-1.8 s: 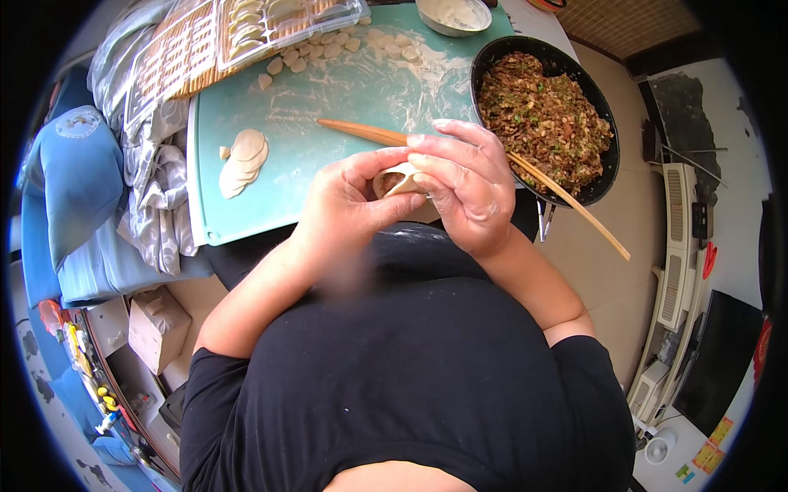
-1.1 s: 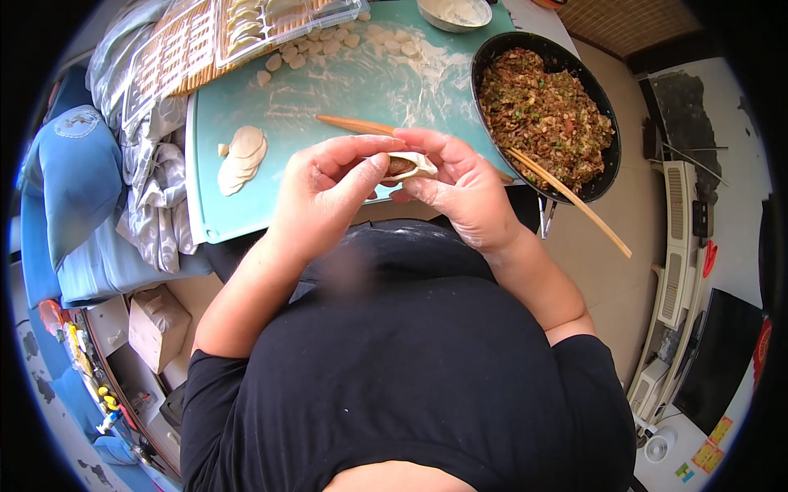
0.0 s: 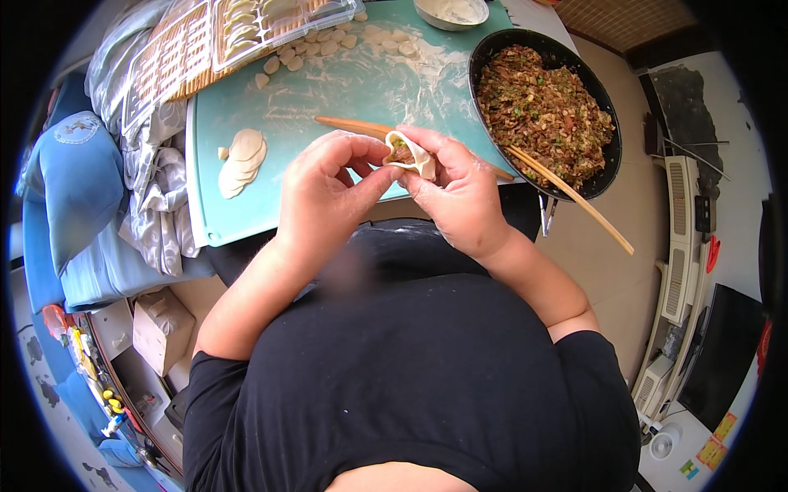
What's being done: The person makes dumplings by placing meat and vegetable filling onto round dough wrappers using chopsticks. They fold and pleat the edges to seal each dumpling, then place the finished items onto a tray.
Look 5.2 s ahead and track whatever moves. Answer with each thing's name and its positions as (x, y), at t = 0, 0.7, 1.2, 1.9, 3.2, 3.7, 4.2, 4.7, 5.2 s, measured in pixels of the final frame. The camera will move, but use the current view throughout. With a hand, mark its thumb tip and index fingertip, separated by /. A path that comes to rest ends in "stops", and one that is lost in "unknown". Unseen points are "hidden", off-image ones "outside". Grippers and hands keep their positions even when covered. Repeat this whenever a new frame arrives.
filled dumpling: (410, 155) (409, 157) (406, 158) (404, 161) (401, 173) (407, 183) (405, 197) (388, 183) (377, 177)
left hand: (393, 174)/(382, 154) (377, 164)/(377, 139) (382, 163)/(385, 143) (382, 168)/(383, 153) (393, 179)/(396, 146) (389, 181)/(396, 168) (396, 186)/(409, 166) (402, 199)/(401, 141) (390, 195)/(386, 152)
right hand: (400, 174)/(398, 130) (407, 178)/(409, 139) (400, 175)/(397, 142) (392, 177)/(392, 148) (400, 186)/(381, 154) (401, 196)/(376, 169) (417, 166)/(382, 174) (417, 155)/(379, 162) (409, 178)/(416, 171)

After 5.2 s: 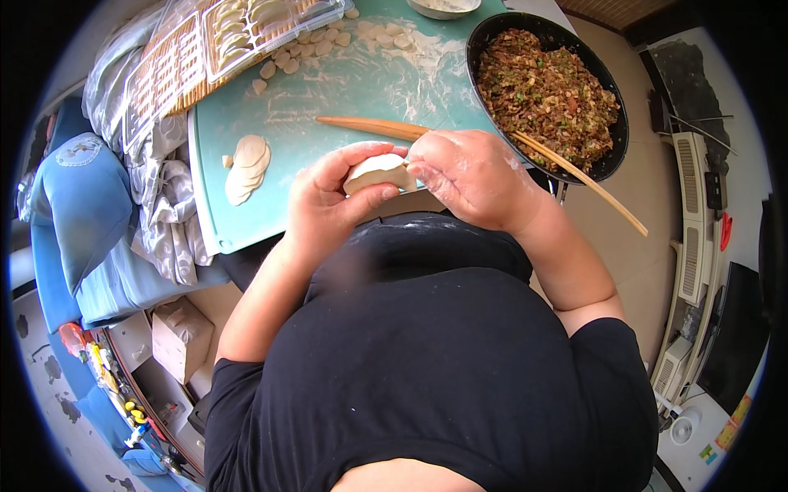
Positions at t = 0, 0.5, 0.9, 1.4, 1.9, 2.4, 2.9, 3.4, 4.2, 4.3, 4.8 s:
filled dumpling: (380, 173) (382, 188) (383, 189) (377, 187) (376, 192) (367, 174) (363, 157) (365, 163) (369, 142) (366, 139) (353, 50)
left hand: (395, 190)/(388, 147) (401, 208)/(398, 158) (395, 204)/(392, 158) (380, 191)/(381, 160) (378, 194)/(388, 167) (369, 175)/(374, 150) (362, 166)/(363, 131) (371, 185)/(358, 135) (340, 157)/(330, 157) (338, 157)/(329, 158) (325, 153)/(312, 135)
right hand: (412, 172)/(419, 165) (417, 195)/(432, 187) (411, 195)/(426, 188) (397, 178)/(416, 182) (388, 178)/(408, 179) (384, 168)/(402, 176) (394, 165)/(405, 178) (390, 182)/(372, 164) (369, 157)/(359, 121) (366, 156)/(355, 120) (351, 65)/(335, 42)

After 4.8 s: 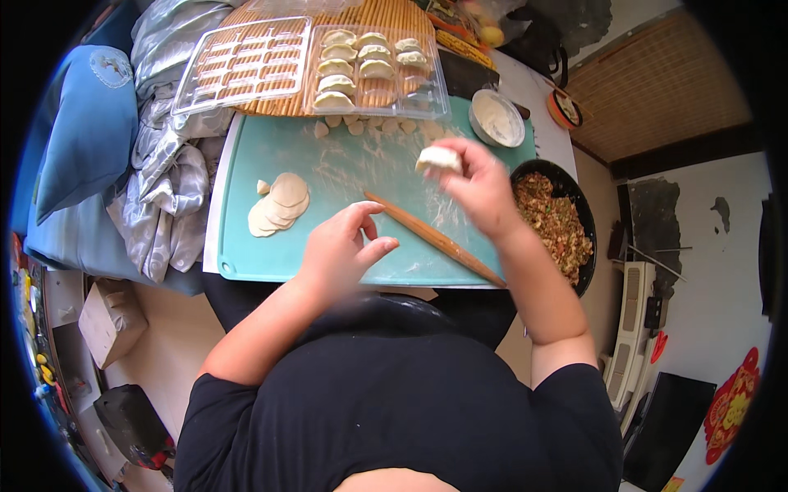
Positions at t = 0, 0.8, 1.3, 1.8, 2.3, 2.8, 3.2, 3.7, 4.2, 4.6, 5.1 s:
filled dumpling: (440, 160) (415, 69) stops
round dough wrapper: (289, 189) (289, 189) (289, 189) (291, 196) (376, 196) (431, 262) (424, 243) (447, 253) (465, 263) (459, 260) (461, 255)
pair of wooden chopsticks: (547, 297) (547, 297) (547, 297) (547, 297) (547, 297) (547, 297) (547, 297) (554, 293) (586, 317) (583, 311) (575, 300)
left hand: (385, 238)/(378, 217) (336, 250)/(334, 247) (288, 209)/(286, 206) (294, 184)/(279, 170) (370, 180)/(368, 172) (436, 249)/(433, 248) (434, 239)/(432, 230) (456, 244)/(452, 237) (475, 253)/(474, 249) (468, 247)/(467, 246) (471, 241)/(469, 241)
right hand: (434, 173)/(430, 145) (424, 75)/(421, 62) (426, 70)/(425, 58) (495, 239)/(493, 227) (493, 260)/(484, 248) (453, 251)/(452, 239) (546, 329)/(538, 331) (568, 282)/(556, 286) (612, 316)/(603, 306) (605, 302)/(594, 294) (597, 290)/(585, 283)

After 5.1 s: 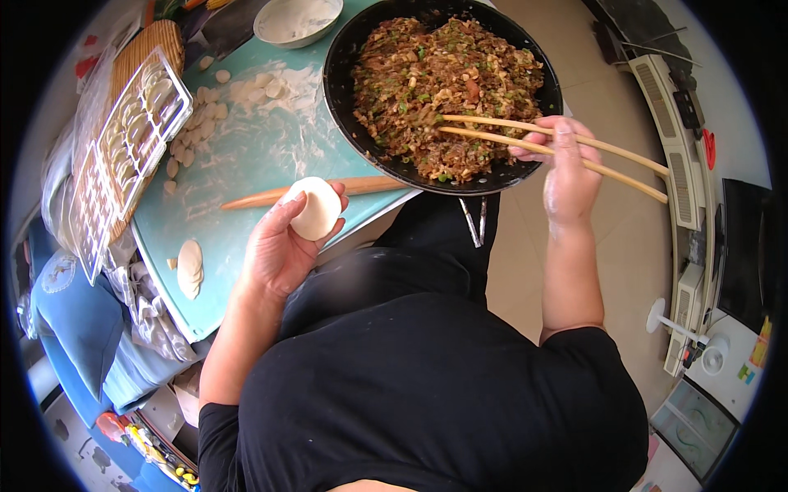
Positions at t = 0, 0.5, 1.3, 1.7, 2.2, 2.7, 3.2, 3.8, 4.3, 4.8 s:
round dough wrapper: (313, 208) (312, 210) (325, 171) (380, 118) (367, 118) (383, 124) (389, 131) (382, 130) (378, 131) (374, 134)
pair of wooden chopsticks: (558, 144) (538, 133) (525, 110) (484, 204) (554, 146) (563, 135) (545, 145) (545, 156) (529, 159) (539, 148)
left hand: (300, 191)/(320, 180) (299, 193)/(323, 182) (309, 150)/(340, 141) (330, 92)/(387, 82) (318, 98)/(373, 82) (336, 98)/(390, 91) (342, 100)/(395, 96) (336, 104)/(385, 97) (337, 110)/(379, 96) (330, 114)/(376, 101)
right hand: (565, 123)/(541, 120) (541, 109)/(516, 110) (547, 96)/(522, 96) (475, 185)/(474, 170) (595, 148)/(565, 128) (580, 135)/(558, 121) (585, 146)/(558, 132) (593, 154)/(561, 141) (579, 161)/(546, 145) (595, 153)/(564, 141)

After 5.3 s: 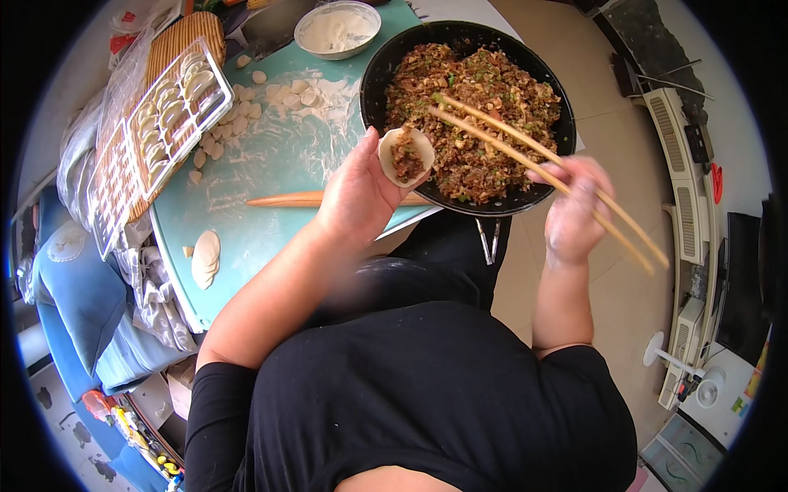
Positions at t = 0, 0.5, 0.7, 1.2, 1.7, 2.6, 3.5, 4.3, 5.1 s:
round dough wrapper: (406, 156) (410, 161) (410, 160) (388, 158) (401, 176) (401, 188) (394, 185) (376, 177) (344, 184)
pair of wooden chopsticks: (554, 170) (539, 172) (543, 172) (553, 166) (527, 167) (535, 162) (521, 163) (496, 155) (546, 161)
left hand: (368, 129)/(408, 123) (375, 132)/(415, 127) (374, 132)/(414, 127) (345, 127)/(399, 131) (353, 137)/(415, 147) (352, 144)/(418, 158) (346, 144)/(412, 156) (324, 147)/(388, 146) (301, 162)/(358, 154)
right hand: (585, 173)/(558, 162) (584, 170)/(558, 162) (596, 175)/(567, 165) (613, 166)/(582, 158) (585, 143)/(560, 147) (602, 131)/(576, 138) (580, 128)/(555, 137) (556, 127)/(532, 133) (580, 148)/(560, 150)

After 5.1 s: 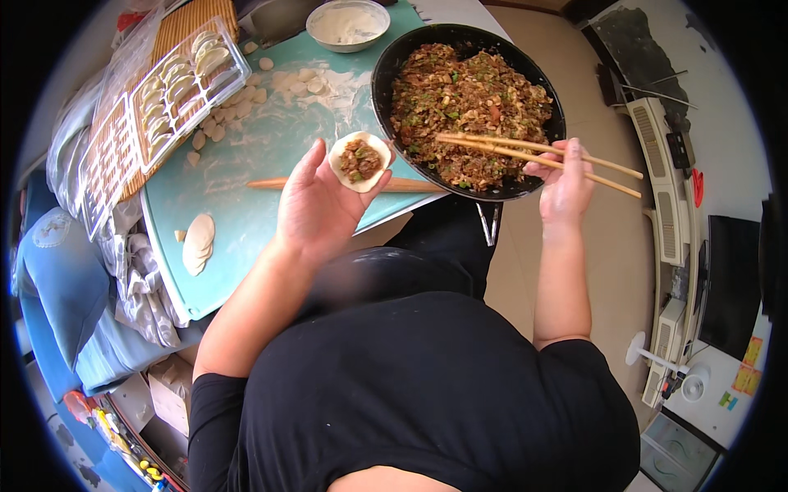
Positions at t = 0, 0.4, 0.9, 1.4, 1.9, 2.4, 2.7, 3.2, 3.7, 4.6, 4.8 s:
round dough wrapper: (359, 161) (370, 165) (407, 144) (399, 149) (356, 176) (298, 222) (277, 243) (266, 258) (267, 274) (261, 271) (255, 269)
pair of wooden chopsticks: (542, 154) (528, 180) (519, 179) stops
left hand: (321, 137)/(373, 135) (327, 133)/(390, 138) (367, 107)/(429, 119) (360, 113)/(415, 123) (309, 148)/(371, 149) (253, 200)/(306, 187) (238, 223)/(283, 212) (260, 237)/(274, 225) (295, 286)/(277, 235) (289, 279)/(270, 235) (283, 270)/(264, 236)
right hand: (573, 142)/(554, 144) (536, 166)/(530, 200) (501, 166)/(498, 138) (471, 150)/(478, 152) (483, 139)/(475, 126) (371, 223)/(341, 206) (313, 262)/(293, 260) (292, 276)/(280, 274) (289, 267)/(281, 264) (283, 265)/(270, 264) (281, 264)/(264, 260)

